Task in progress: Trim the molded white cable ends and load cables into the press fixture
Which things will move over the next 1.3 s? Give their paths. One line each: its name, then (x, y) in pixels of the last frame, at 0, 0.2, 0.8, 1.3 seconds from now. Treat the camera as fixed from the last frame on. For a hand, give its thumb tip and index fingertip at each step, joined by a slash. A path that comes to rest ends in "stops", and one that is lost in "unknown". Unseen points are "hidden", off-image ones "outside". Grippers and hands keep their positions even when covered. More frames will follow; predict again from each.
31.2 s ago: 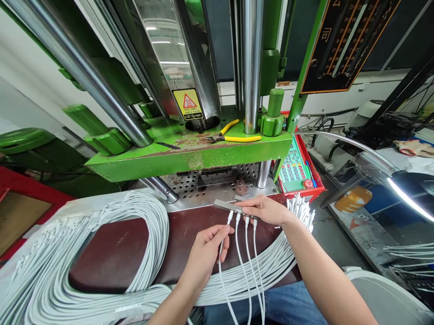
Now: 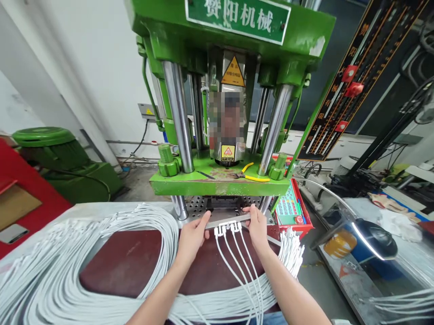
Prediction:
metal fixture bar: (228, 221) (229, 219) (219, 224) (221, 227)
left hand: (211, 211)/(208, 228) (215, 210)/(204, 229) (211, 213)/(206, 234) (212, 215)/(205, 237)
right hand: (254, 204)/(243, 210) (252, 205)/(242, 211) (235, 232)/(227, 221) (233, 235)/(228, 216)

